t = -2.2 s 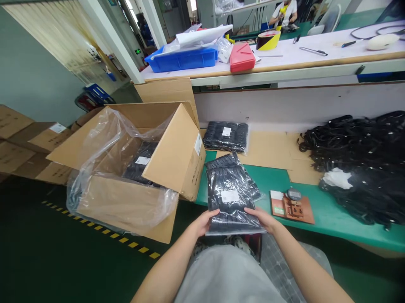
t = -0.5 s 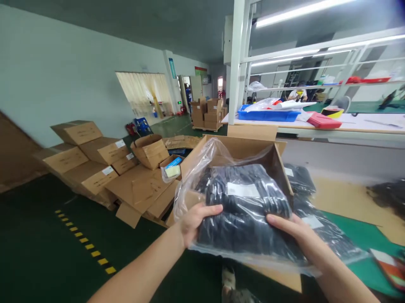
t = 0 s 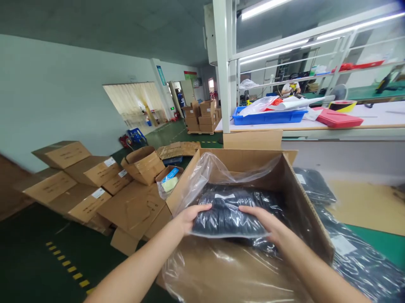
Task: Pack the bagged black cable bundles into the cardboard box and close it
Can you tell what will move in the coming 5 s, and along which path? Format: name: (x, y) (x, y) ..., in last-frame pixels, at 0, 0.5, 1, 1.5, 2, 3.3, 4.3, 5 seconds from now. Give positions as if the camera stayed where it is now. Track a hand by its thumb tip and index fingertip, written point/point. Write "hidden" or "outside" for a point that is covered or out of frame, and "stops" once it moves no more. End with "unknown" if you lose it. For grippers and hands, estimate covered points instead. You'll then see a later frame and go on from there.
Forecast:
bagged black cable bundle: (228, 212) (213, 210) (218, 210) (216, 211) (216, 205) (215, 201) stops
bagged black cable bundle: (351, 251) (351, 251) (351, 251) (351, 251) (351, 251) (341, 247) (370, 282) (386, 300)
left hand: (212, 207)/(216, 212) (205, 209)/(203, 203) (217, 205)/(216, 198) (218, 204)/(213, 192) (215, 202)/(217, 192) outside (362, 302)/(344, 302) outside
right hand: (237, 207)/(237, 212) (220, 220)/(221, 221) (228, 198)/(231, 197) (222, 200)/(230, 194) (216, 206)/(219, 195) (379, 249)/(379, 251) outside outside

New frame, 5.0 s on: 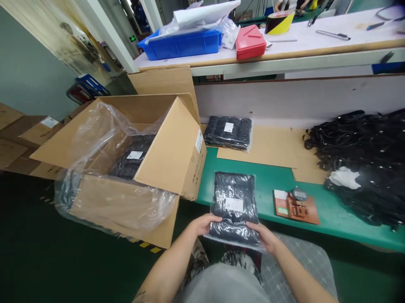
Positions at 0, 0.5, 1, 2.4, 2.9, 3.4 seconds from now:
bagged black cable bundle: (235, 208) (230, 298) outside (158, 165) (169, 166) (161, 166)
left hand: (222, 221)/(224, 220) outside/(214, 283) outside (151, 168)/(158, 168) unknown
right hand: (245, 224)/(242, 224) outside/(251, 295) unknown

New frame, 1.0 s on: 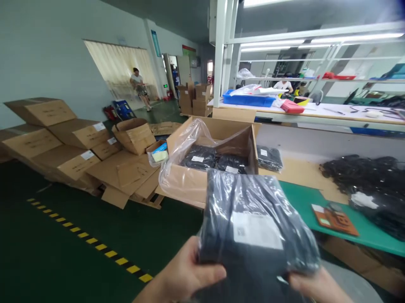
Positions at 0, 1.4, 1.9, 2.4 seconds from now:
bagged black cable bundle: (253, 240) (228, 167) stops
left hand: (225, 272)/(231, 248) (222, 165)/(222, 167) unknown

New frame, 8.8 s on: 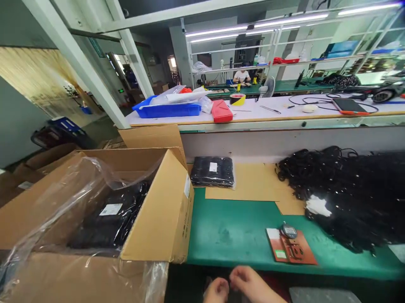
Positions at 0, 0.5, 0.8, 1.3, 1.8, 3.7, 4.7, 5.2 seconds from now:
bagged black cable bundle: (213, 169) (213, 169) (213, 169) (214, 172) (217, 176) outside (98, 226) (107, 219)

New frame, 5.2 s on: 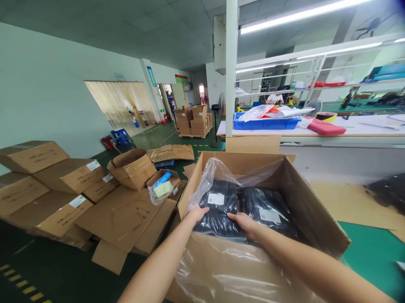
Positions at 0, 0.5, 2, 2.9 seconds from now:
bagged black cable bundle: (217, 209) (217, 210) (219, 208) (226, 214)
left hand: (211, 209)/(206, 201) (212, 227)/(212, 225) (212, 193)/(209, 186) (219, 191)/(215, 185)
right hand: (227, 214)/(226, 220) (230, 221)/(238, 226) (214, 195)/(212, 186) (222, 194)/(221, 186)

